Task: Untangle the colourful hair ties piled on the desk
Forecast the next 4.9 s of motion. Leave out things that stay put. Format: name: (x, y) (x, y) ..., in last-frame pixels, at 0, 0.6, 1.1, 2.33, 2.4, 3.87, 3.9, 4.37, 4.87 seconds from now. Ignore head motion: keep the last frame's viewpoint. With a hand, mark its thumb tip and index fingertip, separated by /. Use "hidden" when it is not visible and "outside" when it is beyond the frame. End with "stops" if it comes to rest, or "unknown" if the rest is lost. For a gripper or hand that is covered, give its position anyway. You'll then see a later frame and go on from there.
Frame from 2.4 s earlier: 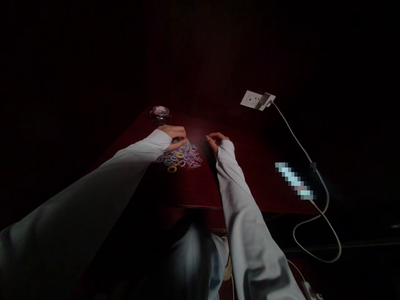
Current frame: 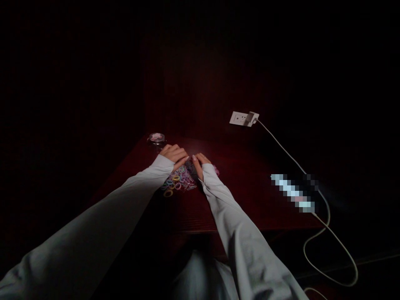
pile of colourful hair ties: (179, 179) (179, 179) (179, 179) (179, 179) (179, 179) (168, 176) (168, 176) (178, 173) (177, 175)
small pink hair tie: (191, 157) (191, 157) (192, 157) (220, 159) (225, 160) hidden hidden hidden hidden
left hand: (185, 155)/(186, 158) (188, 157)/(186, 160) (187, 158)/(186, 160) (184, 156)/(181, 160) (181, 154)/(179, 158) (160, 136)/(167, 151) (159, 136)/(167, 151) (167, 139)/(170, 154) (176, 143)/(176, 156)
right hand: (190, 156)/(190, 163) (191, 154)/(193, 165) (192, 154)/(194, 165) (221, 156)/(219, 159) (225, 158)/(223, 160) (170, 181)/(167, 166) (170, 180)/(168, 166) (176, 163)/(177, 158) (182, 161)/(181, 158)

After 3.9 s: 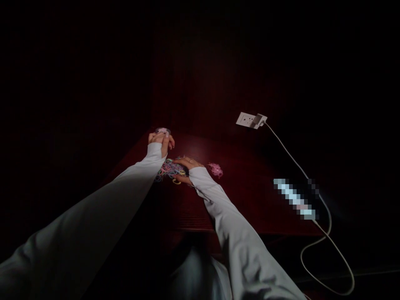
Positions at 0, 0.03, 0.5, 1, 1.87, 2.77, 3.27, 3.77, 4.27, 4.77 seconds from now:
pile of colourful hair ties: (171, 171) (171, 171) (181, 169) (180, 171) (180, 171) (179, 170) (173, 169) (176, 168) (173, 169) (183, 175)
left hand: (167, 130)/(172, 147) (166, 130)/(172, 146) (174, 134)/(176, 149) (182, 139)/(181, 151) unknown
right hand: (173, 176)/(171, 161) (174, 175)/(172, 161) (181, 158)/(182, 154) (187, 157)/(186, 154) (188, 158)/(190, 157) (195, 160)/(192, 157) (190, 158)/(188, 155) unknown

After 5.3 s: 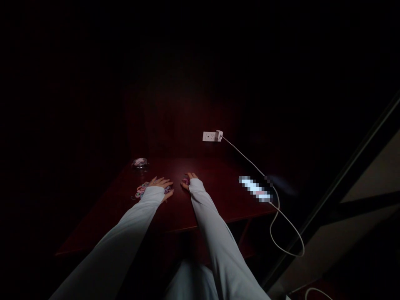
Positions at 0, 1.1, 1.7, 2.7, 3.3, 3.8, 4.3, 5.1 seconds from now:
left hand: (170, 189)/(172, 183) (137, 191)/(140, 182) (141, 194)/(148, 185) (149, 194)/(152, 193) (154, 192)/(158, 189) stops
right hand: (181, 183)/(183, 174) (169, 190)/(169, 185) (173, 189)/(169, 187) (154, 199)/(158, 194) (158, 194)/(157, 194) (161, 193)/(158, 192) (159, 194)/(157, 193) (162, 187)/(160, 191)

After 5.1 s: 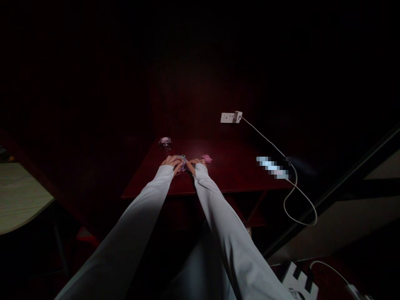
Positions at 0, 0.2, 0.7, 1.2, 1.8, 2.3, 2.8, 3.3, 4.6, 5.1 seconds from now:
small pink hair tie: hidden hidden hidden (190, 162) (190, 160) (210, 157) hidden hidden hidden hidden
left hand: (181, 163)/(183, 164) (181, 163)/(183, 164) (181, 164)/(183, 166) (178, 163)/(180, 163) (181, 164)/(183, 166) (172, 157)/(173, 160) (162, 156)/(168, 160) (164, 155)/(169, 162) (180, 161)/(182, 163) (180, 161)/(182, 163)
right hand: (187, 162)/(185, 165) (186, 164)/(184, 165) (187, 165)/(186, 167) (191, 163)/(189, 165) (192, 160)/(191, 162) (211, 156)/(211, 159) (195, 162)/(194, 160) (180, 170)/(179, 168) (185, 164)/(183, 163) (185, 162)/(184, 165)

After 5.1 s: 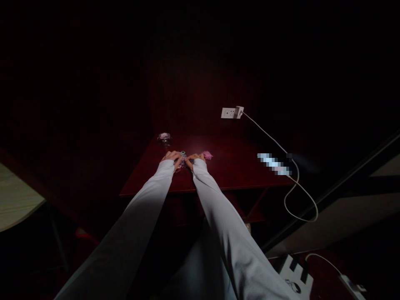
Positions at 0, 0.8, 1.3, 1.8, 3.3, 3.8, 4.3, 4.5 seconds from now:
small pink hair tie: (186, 158) (190, 157) (191, 157) (209, 154) hidden hidden hidden hidden
left hand: (180, 158)/(182, 160) (173, 153)/(175, 157) (177, 156)/(179, 160) (174, 155)/(176, 159) (172, 153)/(174, 158) (179, 157)/(180, 160) stops
right hand: (185, 159)/(184, 162) (191, 157)/(189, 160) (192, 156)/(190, 159) (211, 152)/(210, 155) (181, 170)/(181, 169) (182, 165)/(183, 164) (183, 164)/(184, 161) (183, 164)/(184, 160)

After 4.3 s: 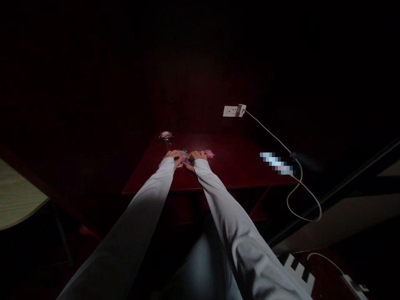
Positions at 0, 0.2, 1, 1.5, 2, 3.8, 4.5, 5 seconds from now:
small pink hair tie: hidden hidden hidden hidden (187, 159) (189, 155) (205, 148) (211, 153)
left hand: (182, 156)/(182, 160) (182, 156)/(182, 160) (182, 156)/(181, 160) (183, 155)/(181, 160) (182, 156)/(182, 160) (180, 155)/(181, 158) (178, 153)/(180, 156) (170, 154)/(172, 155)
right hand: (185, 163)/(186, 160) (184, 163)/(186, 159) (182, 161)/(184, 164) (182, 163)/(184, 163) (182, 161)/(183, 164) (187, 162)/(186, 165) (205, 147)/(203, 151) (212, 152)/(213, 154)

